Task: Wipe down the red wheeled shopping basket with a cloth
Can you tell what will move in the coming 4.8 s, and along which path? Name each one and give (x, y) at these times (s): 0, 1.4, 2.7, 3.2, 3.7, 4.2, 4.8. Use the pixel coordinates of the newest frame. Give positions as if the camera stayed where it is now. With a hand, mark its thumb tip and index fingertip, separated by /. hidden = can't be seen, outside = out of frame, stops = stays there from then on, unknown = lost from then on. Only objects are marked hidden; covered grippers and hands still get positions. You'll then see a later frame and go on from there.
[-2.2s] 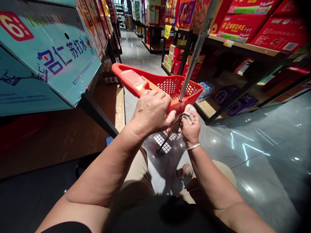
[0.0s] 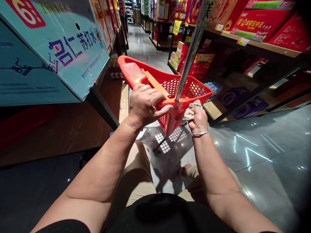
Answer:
red wheeled shopping basket: (177, 98) (172, 100) (176, 98) (176, 97) (174, 98) (177, 99) (172, 102)
off-white cloth: (191, 111) (191, 94) hidden (182, 110) (185, 108) (163, 98) (197, 102)
left hand: (173, 107)/(163, 101) (155, 100)/(152, 96) (163, 94)/(154, 92) (160, 93)/(151, 95) (160, 98)/(146, 96) (152, 96)/(139, 98) (160, 102)/(156, 86)
right hand: (190, 107)/(196, 105) (192, 103)/(187, 99) unknown

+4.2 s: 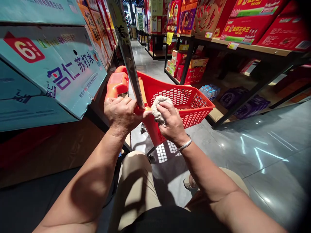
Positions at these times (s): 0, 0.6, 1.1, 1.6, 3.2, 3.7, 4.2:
off-white cloth: (159, 107) (195, 108) (207, 107) hidden hidden (165, 141) hidden
left hand: (148, 108)/(135, 110) (155, 114)/(150, 99) (160, 110)/(161, 115) (162, 108)/(161, 113) (162, 109)/(161, 115) (163, 110)/(160, 116) (172, 113)/(162, 114)
right hand: (161, 121)/(155, 108) (196, 113)/(191, 110) (208, 112)/(203, 108) unknown

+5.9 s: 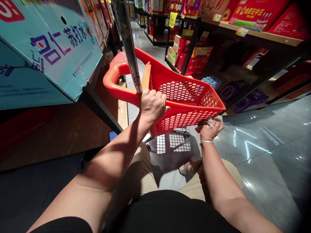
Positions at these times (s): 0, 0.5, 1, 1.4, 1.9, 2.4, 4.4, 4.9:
red wheeled shopping basket: (177, 102) (177, 101) (176, 102) (176, 102) (173, 97) (172, 96) (165, 97) (166, 99)
off-white cloth: (212, 121) (164, 131) (189, 101) (222, 109) (207, 113) (204, 111) hidden hidden
left hand: (168, 106)/(163, 104) (168, 102)/(162, 103) (170, 104)/(162, 104) (168, 103)/(160, 99) (169, 100)/(166, 96) (173, 100)/(175, 101) (165, 99)/(161, 99) (166, 100)/(162, 99)
right hand: (203, 125)/(207, 122) (162, 132)/(164, 128) (187, 113)/(183, 105) (223, 115)/(220, 109) (207, 116)/(206, 113) (202, 120)/(199, 111) (183, 118)/(182, 115) unknown

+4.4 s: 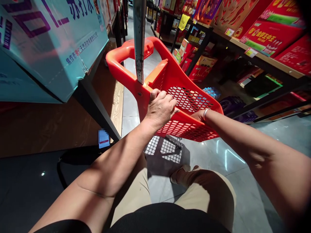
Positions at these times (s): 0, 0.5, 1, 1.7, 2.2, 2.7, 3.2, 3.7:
red wheeled shopping basket: (177, 107) (179, 109) (184, 110) (187, 113) (188, 111) (185, 111) (185, 108) (187, 108)
off-white cloth: hidden hidden (213, 121) (171, 141) (196, 132) (222, 128) (206, 135) (227, 126)
left hand: (177, 109)/(172, 108) (179, 111)/(174, 108) (181, 111)/(175, 113) (183, 111)/(176, 111) (185, 113)/(176, 112) (183, 110)/(172, 108) (184, 110)/(172, 107) (186, 109)/(176, 107)

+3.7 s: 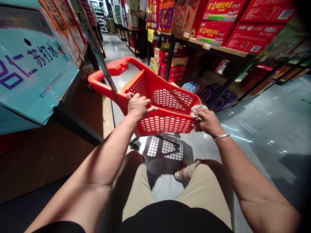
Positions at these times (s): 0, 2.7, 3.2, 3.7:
red wheeled shopping basket: (157, 106) (149, 105) (153, 104) (154, 106)
left hand: (157, 107)/(149, 108) (174, 135)/(164, 130) (174, 135)/(164, 131) (171, 134)/(163, 131)

